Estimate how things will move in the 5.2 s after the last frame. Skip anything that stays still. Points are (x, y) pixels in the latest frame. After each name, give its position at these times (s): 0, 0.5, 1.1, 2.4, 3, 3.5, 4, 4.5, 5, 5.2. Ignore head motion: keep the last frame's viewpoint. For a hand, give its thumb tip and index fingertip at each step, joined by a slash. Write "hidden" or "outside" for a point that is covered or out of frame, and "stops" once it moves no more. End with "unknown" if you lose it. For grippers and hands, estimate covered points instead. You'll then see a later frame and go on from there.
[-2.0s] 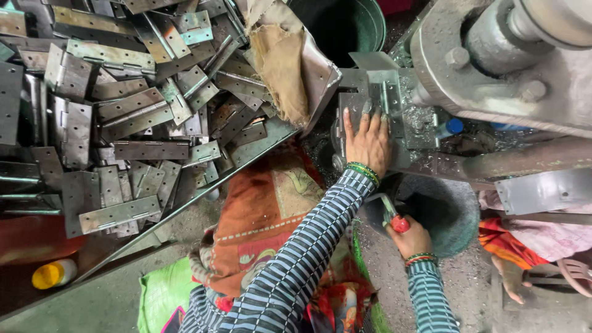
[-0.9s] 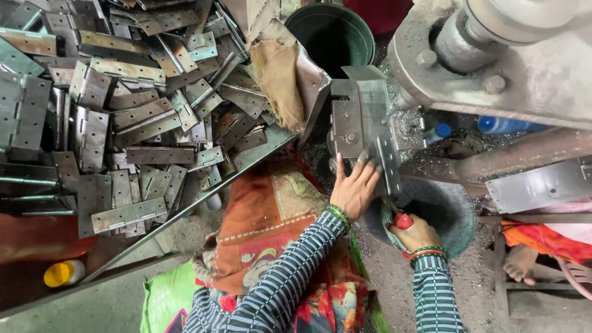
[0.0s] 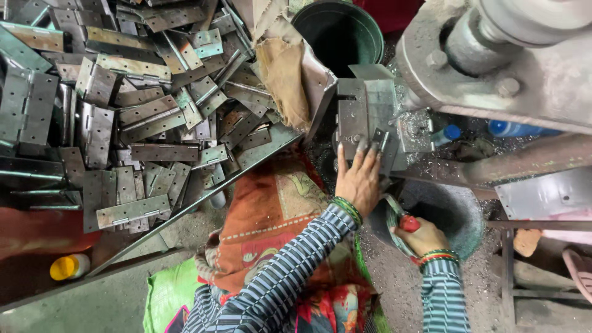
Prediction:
metal lever with red knob: (408, 224) (399, 231) (401, 232) (400, 228) (412, 217) (416, 215) stops
steel butt hinge: (381, 153) (384, 143) (382, 130) (381, 100) hidden hidden hidden hidden hidden hidden
steel butt hinge: (133, 212) (133, 212) (133, 212) (133, 212) (133, 212) (128, 211) (140, 186) (165, 165) (168, 169) (176, 166)
left hand: (389, 184)/(379, 150) (388, 173)/(379, 139) (383, 162)/(378, 133) (373, 146)/(376, 134) (322, 163)/(326, 143) (139, 209)/(141, 186) (150, 188)/(150, 178) (182, 171)/(172, 151) (189, 179)/(173, 156) (199, 179)/(179, 158)
right hand: (391, 229)/(406, 226) (385, 230)/(396, 229) (384, 230)/(399, 230) (386, 227)/(399, 226) (394, 223)/(411, 220) (386, 219)/(395, 212) (399, 226)/(400, 213) (397, 222)/(417, 224) stops

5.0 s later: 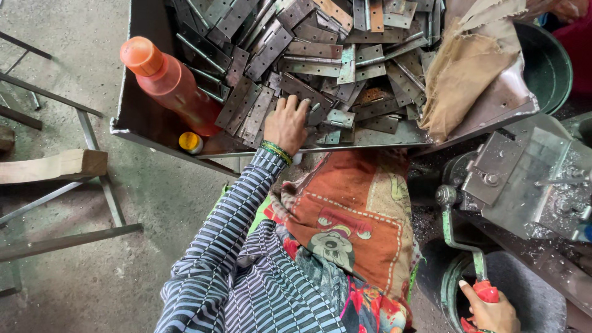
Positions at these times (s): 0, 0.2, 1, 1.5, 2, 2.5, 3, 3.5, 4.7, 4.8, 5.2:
metal lever with red knob: (486, 292) (486, 293) (484, 292) (474, 290) (467, 291) (461, 294) (479, 299) (483, 299) (463, 297) (461, 294) (475, 297)
steel butt hinge: (302, 113) (305, 113) (311, 114) (389, 122) (501, 208) (516, 209) (519, 205) (523, 194) (537, 160) stops
left hand: (304, 130)/(304, 103) (308, 134)/(304, 108) (302, 119)/(304, 107) (374, 138)/(374, 121) (480, 209)/(493, 185) (502, 240)/(505, 203) (486, 234)/(504, 205) (495, 223)/(509, 197) (516, 189)/(524, 160) (522, 186)/(532, 157) (513, 176)/(527, 158)
right hand: (459, 283)/(478, 297) (460, 284)/(478, 297) (460, 284)/(476, 295) (454, 284)/(473, 291) (448, 284)/(465, 293) (449, 286)/(465, 294) (459, 292)/(476, 305) (461, 296)/(477, 308) (450, 287)/(464, 298) (446, 283)/(458, 292) (457, 292)/(471, 303)

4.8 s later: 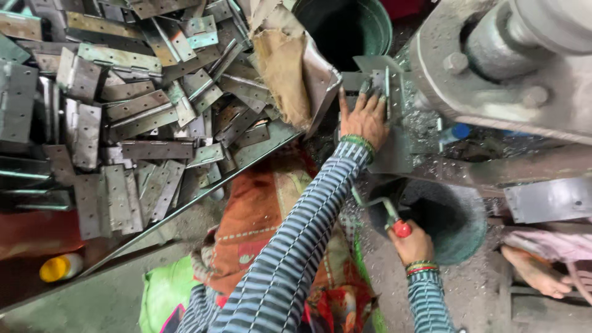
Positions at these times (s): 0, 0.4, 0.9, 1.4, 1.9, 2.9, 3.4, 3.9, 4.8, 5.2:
metal lever with red knob: (401, 228) (411, 224) (409, 221) (407, 218) (409, 219) (408, 225) (413, 223) (412, 223) (400, 228) (404, 228)
steel butt hinge: (386, 94) (385, 95) (385, 104) (397, 182) (384, 145) (386, 125) (387, 126) (386, 127) (387, 112) (388, 112)
left hand: (390, 121)/(384, 93) (380, 116)/(383, 95) (388, 137)/(383, 103) (389, 174)/(412, 168) (398, 182)/(398, 151) (390, 152)/(380, 126) (383, 164)/(380, 137) (379, 167)/(382, 143) (382, 147)/(384, 123) (378, 152)/(383, 130)
right hand: (386, 227)/(400, 227) (397, 229)/(412, 230) (394, 227)/(409, 224) (393, 224)/(411, 217) (393, 224)/(411, 220) (394, 226)/(410, 225) (395, 227)/(411, 227) (397, 229)/(412, 229) (386, 232)/(400, 232) (388, 226)/(403, 226)

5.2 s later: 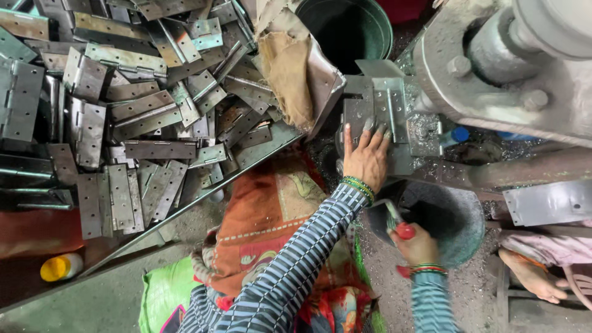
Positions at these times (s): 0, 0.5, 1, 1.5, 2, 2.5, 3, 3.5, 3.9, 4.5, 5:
metal lever with red knob: (404, 231) (413, 226) (408, 226) (401, 227) (397, 226) (404, 224) (406, 215) (409, 215) stops
steel butt hinge: (389, 116) (388, 106) (387, 100) (388, 97) (387, 96) hidden hidden hidden hidden hidden hidden
steel butt hinge: (94, 204) (94, 204) (94, 204) (94, 204) (94, 204) (94, 204) (94, 204) (93, 192) (97, 188) (94, 195) (111, 198)
left hand: (380, 155)/(385, 133) (384, 145)/(382, 121) (375, 146)/(382, 121) (377, 146)/(381, 121) (375, 144)/(379, 124) (384, 144)/(381, 120) (153, 204)/(140, 182) (125, 207)/(102, 198) (118, 206)/(101, 196) (119, 219)/(80, 211) (121, 221)/(98, 221)
right hand: (388, 229)/(404, 229) (397, 233)/(415, 233) (394, 228)/(410, 227) (387, 228)/(401, 226) (380, 226)/(395, 226) (390, 227)/(406, 226) (380, 211)/(390, 210) (387, 217)/(400, 221) (389, 217)/(404, 221) (389, 219)/(411, 216) (390, 219)/(411, 221)

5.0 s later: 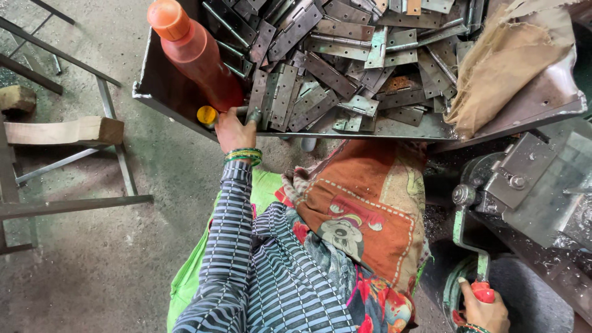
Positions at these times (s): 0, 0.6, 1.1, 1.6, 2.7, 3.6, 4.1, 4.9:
metal lever with red knob: (482, 292) (484, 293) (471, 291) (483, 299) (472, 298) (466, 297) (470, 300) (460, 294)
steel butt hinge: (262, 97) (293, 89) (531, 200) (531, 216) (547, 200) (557, 186) (558, 184) (568, 166)
left hand: (253, 119)/(238, 108) (297, 101)/(285, 90) (488, 225)/(527, 220) (507, 239)/(524, 208) (510, 222)/(529, 200) (529, 214)/(543, 188) (527, 208)/(543, 185) (538, 185)/(557, 161)
right hand: (458, 278)/(478, 295) (460, 280)/(481, 292) (455, 284)/(470, 293) (462, 290)/(478, 300) (456, 290)/(472, 299) (455, 286)/(472, 296) (457, 290)/(472, 302) (447, 284)/(460, 294)

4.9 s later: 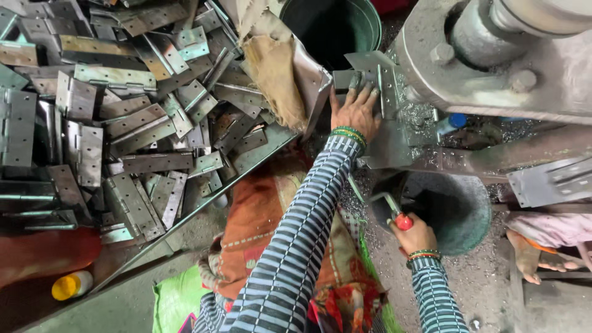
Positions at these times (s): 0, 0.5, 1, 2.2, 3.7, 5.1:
metal lever with red knob: (403, 222) (412, 213) (410, 214) (403, 221) (408, 216) (413, 205)
steel butt hinge: (379, 91) (389, 161) (380, 136) (381, 120) (378, 89) hidden
steel butt hinge: (136, 205) (136, 205) (136, 205) (136, 205) (136, 205) (114, 196)
left hand: (376, 115)/(374, 89) (374, 173)/(387, 159) (396, 163)/(399, 140) (387, 149)/(377, 125) (373, 135)/(378, 120) (135, 212)/(104, 198)
right hand: (390, 223)/(405, 222) (397, 219)/(414, 214) (395, 220)/(414, 213) (392, 219)/(407, 216) (394, 219)/(409, 217) (394, 210)/(410, 212)

